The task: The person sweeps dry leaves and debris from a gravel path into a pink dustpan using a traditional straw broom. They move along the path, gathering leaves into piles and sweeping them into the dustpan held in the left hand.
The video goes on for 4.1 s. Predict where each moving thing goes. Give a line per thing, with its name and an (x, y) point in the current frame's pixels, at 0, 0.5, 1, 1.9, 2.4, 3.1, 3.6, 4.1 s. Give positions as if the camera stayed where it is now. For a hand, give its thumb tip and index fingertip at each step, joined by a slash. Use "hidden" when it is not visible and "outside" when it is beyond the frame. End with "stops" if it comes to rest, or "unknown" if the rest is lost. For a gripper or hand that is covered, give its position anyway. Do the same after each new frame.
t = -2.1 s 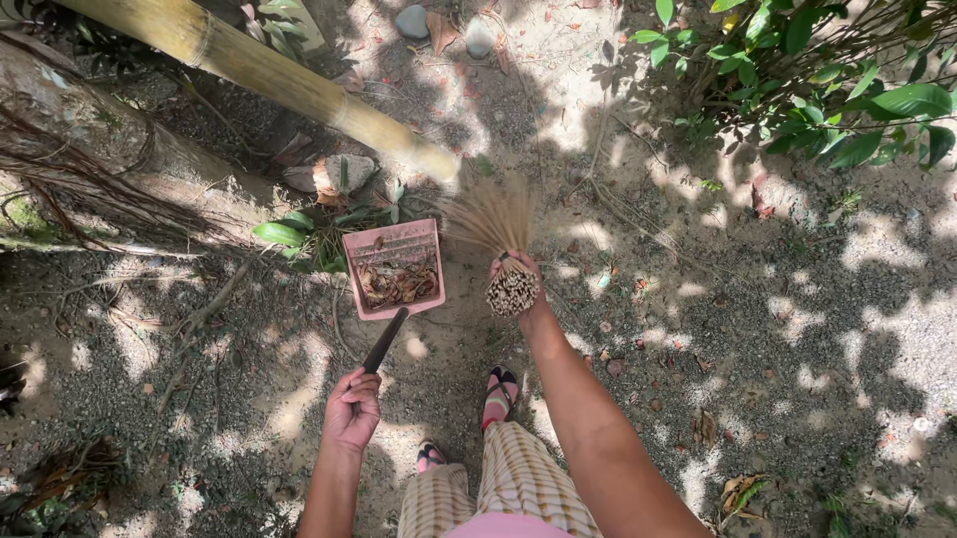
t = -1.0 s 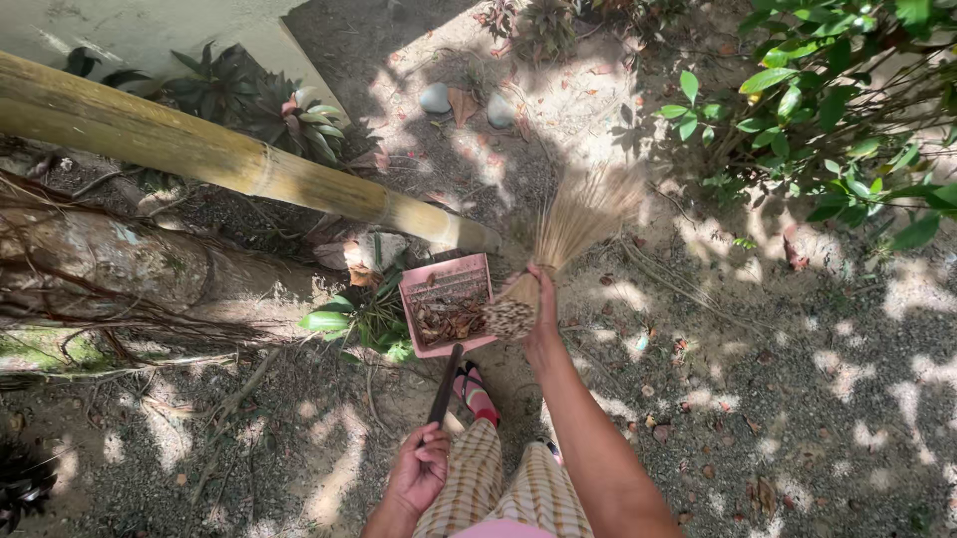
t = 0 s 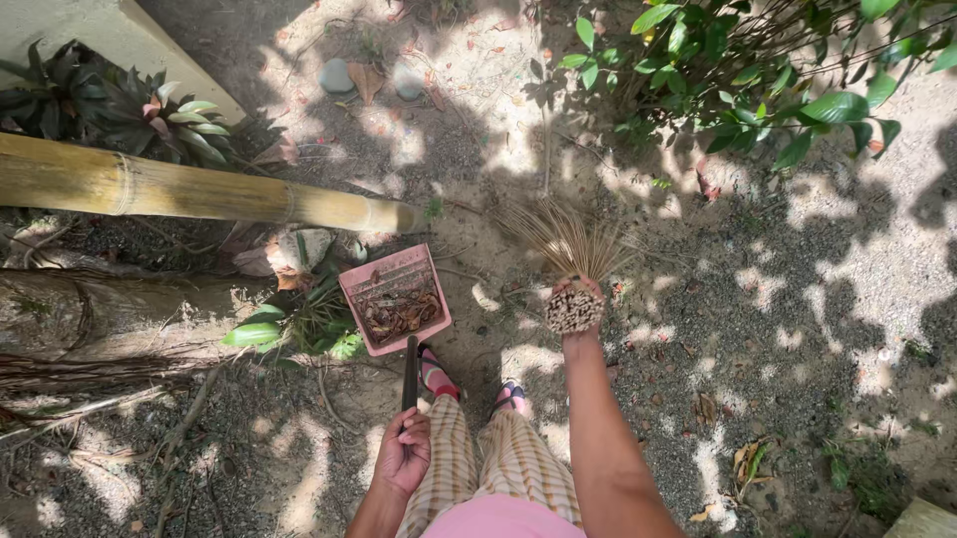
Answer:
pink dustpan with black handle: (396, 302) (485, 304) (477, 296) (443, 297) (484, 253) (426, 136) (315, 46) (259, 53)
straw broom: (574, 272) (614, 333) (533, 276) (654, 342) (649, 369) (512, 175) (479, 110) (385, 71)
left hand: (407, 412)/(405, 422) (446, 411)/(444, 422) (438, 408)/(435, 420) (411, 386)/(407, 394) (435, 349)/(432, 358) (349, 224)/(343, 236) (278, 149)/(284, 156) (261, 142)/(260, 150)
right hand: (581, 277)/(572, 278) (628, 340)/(610, 344) (539, 291)/(529, 298) (662, 352)/(647, 354) (657, 389)/(646, 386) (511, 200)/(508, 201) (456, 137)/(477, 145) (374, 87)/(363, 102)

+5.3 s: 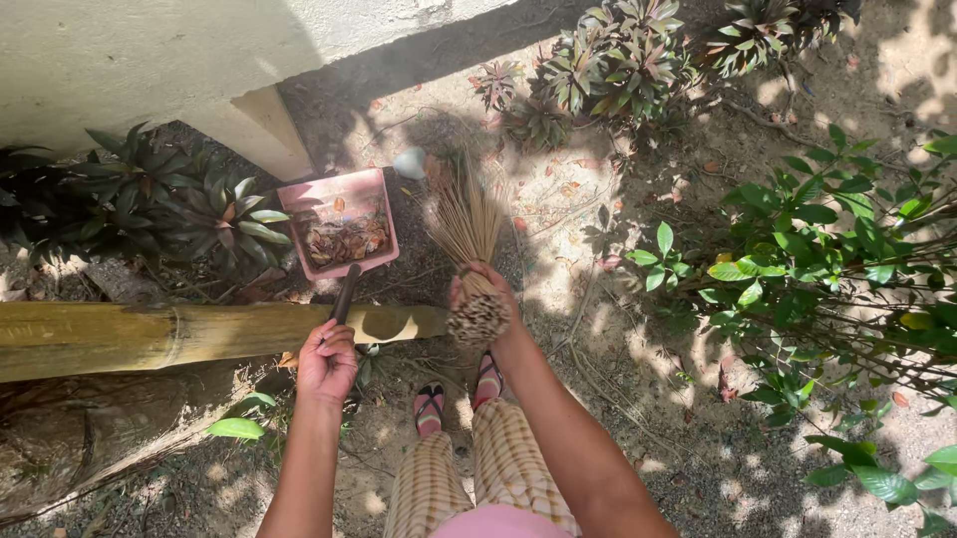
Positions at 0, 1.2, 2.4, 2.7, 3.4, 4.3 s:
pink dustpan with black handle: (341, 227) (402, 204) (468, 198) (469, 204) (481, 232) (489, 281)
straw broom: (473, 254) (593, 258) (632, 198) (662, 270) (632, 337) (566, 411)
left hand: (327, 320)/(326, 329) (370, 300)/(369, 308) (416, 299)/(417, 305) (416, 303)/(416, 309) (407, 319)/(400, 328) (406, 338)/(396, 345)
right hand: (474, 262)/(473, 274) (593, 261)/(584, 266) (631, 207)/(619, 206) (674, 273)/(667, 279) (622, 344)/(608, 342) (566, 442)/(557, 436)

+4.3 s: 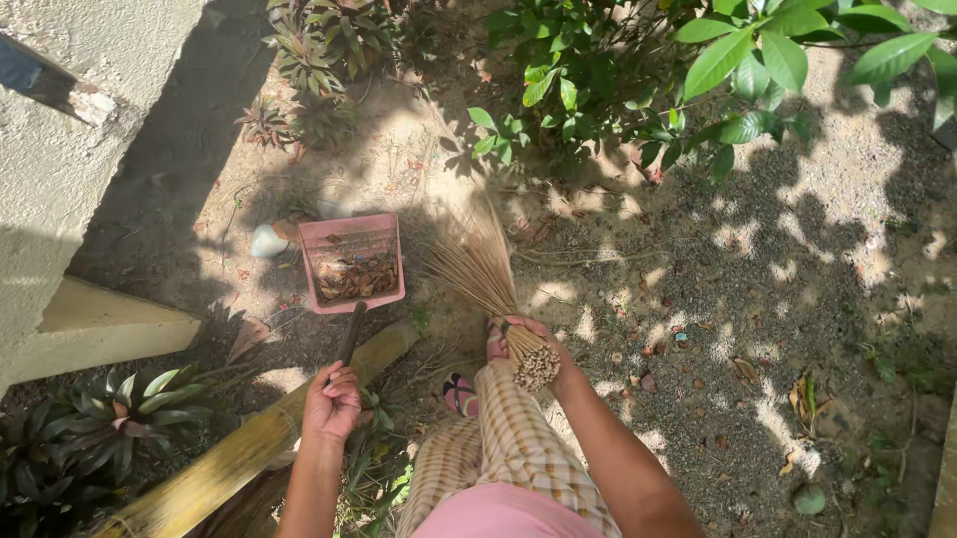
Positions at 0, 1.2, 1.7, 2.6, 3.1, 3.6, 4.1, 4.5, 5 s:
pink dustpan with black handle: (353, 266) (417, 222) (448, 218) (490, 199) (531, 189) (536, 183) (557, 189) (560, 209) (567, 216)
straw broom: (496, 299) (579, 217) (658, 238) (663, 263) (638, 246) (683, 267) (699, 327) (711, 362) (640, 404)
left hand: (333, 365)/(330, 377) (396, 323)/(392, 335) (426, 309)/(423, 318) (461, 292)/(456, 300) (491, 271)/(488, 277) (502, 262)/(500, 266) (504, 257)/(498, 263) (499, 263)/(502, 265) (510, 274)/(506, 276)
right hand: (516, 320)/(509, 322) (595, 216)/(582, 218) (677, 241)/(662, 242) (677, 277)/(658, 280) (656, 256)/(637, 261) (700, 294)/(686, 300) (684, 366)/(678, 364) (693, 384)/(696, 384) (658, 435)/(649, 440)

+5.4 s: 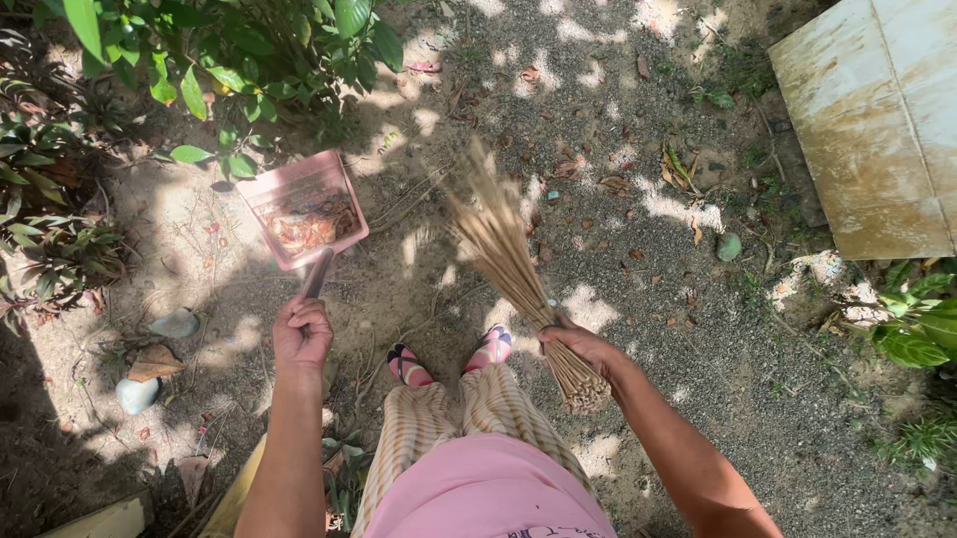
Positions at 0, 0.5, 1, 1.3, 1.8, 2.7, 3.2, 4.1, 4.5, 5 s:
pink dustpan with black handle: (305, 214) (364, 185) (371, 178) (390, 180) (476, 133) (572, 44) (557, 31) (640, 95) (687, 131) (706, 117)
straw broom: (520, 281) (569, 240) (578, 207) (570, 253) (655, 228) (598, 164) (574, 155) (716, 280) (721, 323) (760, 340)
left hand: (297, 296)/(298, 298) (343, 281)/(343, 289) (356, 275)/(358, 281) (375, 265)/(375, 271) (438, 180)/(433, 187) (504, 60)/(515, 83) (499, 43)/(506, 63) (591, 97)/(594, 117) (636, 129)/(639, 149) (651, 126)/(655, 144)
right hand: (543, 336)/(547, 318) (580, 290)/(577, 268) (585, 242)/(582, 236) (601, 276)/(594, 281) (655, 275)/(647, 280) (562, 186)/(550, 193) (565, 142)/(551, 142) (665, 301)/(679, 306) (687, 308)/(681, 306) (730, 346)/(739, 362)

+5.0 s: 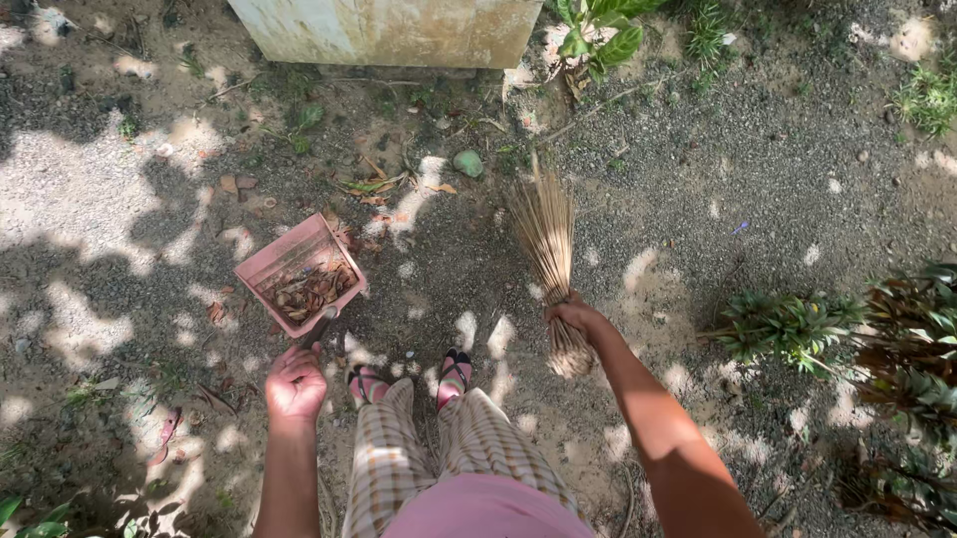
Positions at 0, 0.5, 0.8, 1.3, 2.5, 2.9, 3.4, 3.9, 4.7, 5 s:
pink dustpan with black handle: (302, 276) (258, 254) (234, 220) (264, 148) (278, 143) (278, 155) (275, 161) (235, 201) (137, 222) (136, 236)
straw broom: (555, 273) (440, 250) (419, 221) (515, 152) (481, 92) (445, 110) (418, 115) (392, 134) (355, 201) (307, 211)
left hand: (290, 348)/(313, 341) (243, 308)/(269, 303) (232, 279)/(248, 279) (254, 206)/(280, 208) (290, 204)/(312, 199) (290, 217)/(312, 213) (283, 232)/(306, 224) (243, 271)/(267, 262) (151, 303)/(179, 292) (150, 310)/(179, 300)
right hand: (549, 319)/(569, 294) (470, 314)/(478, 270) (411, 265)/(416, 254) (538, 214)/(546, 168) (534, 126)/(511, 92) (503, 138)/(482, 110) (471, 155)/(454, 120) (423, 174)/(430, 161) (372, 255)/(391, 215) (328, 258)/(340, 232)

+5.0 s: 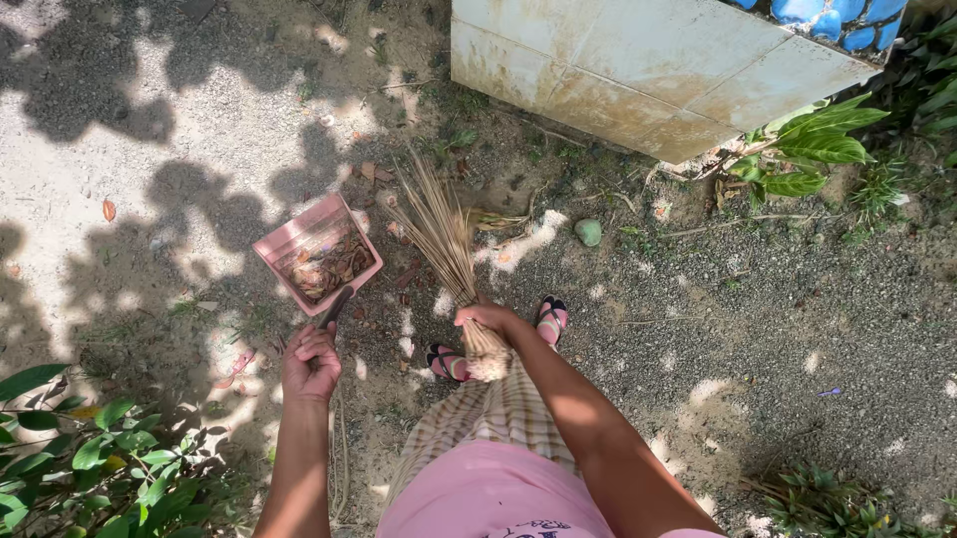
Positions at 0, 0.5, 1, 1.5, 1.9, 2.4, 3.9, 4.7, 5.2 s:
pink dustpan with black handle: (318, 256) (315, 252) (305, 218) (301, 206) (293, 222) (285, 252) (213, 295) (203, 292) (168, 296)
straw broom: (455, 269) (489, 229) (485, 176) (497, 153) (450, 149) (394, 188) (369, 301) (419, 330) (284, 308)
left hand: (309, 327)/(330, 320) (310, 329)/(334, 321) (317, 291)/(337, 282) (315, 288)/(334, 277) (310, 298)/(329, 288) (296, 323)/(316, 310) (199, 352)/(222, 346) (187, 359)/(211, 351) (154, 370)/(182, 359)
right hand: (461, 325)/(472, 292) (476, 274)/(491, 248) (480, 215)/(489, 213) (507, 202)/(515, 170) (493, 208)/(495, 163) (423, 224)/(424, 199) (375, 363)/(388, 345) (398, 374)/(421, 352) (267, 339)/(274, 343)

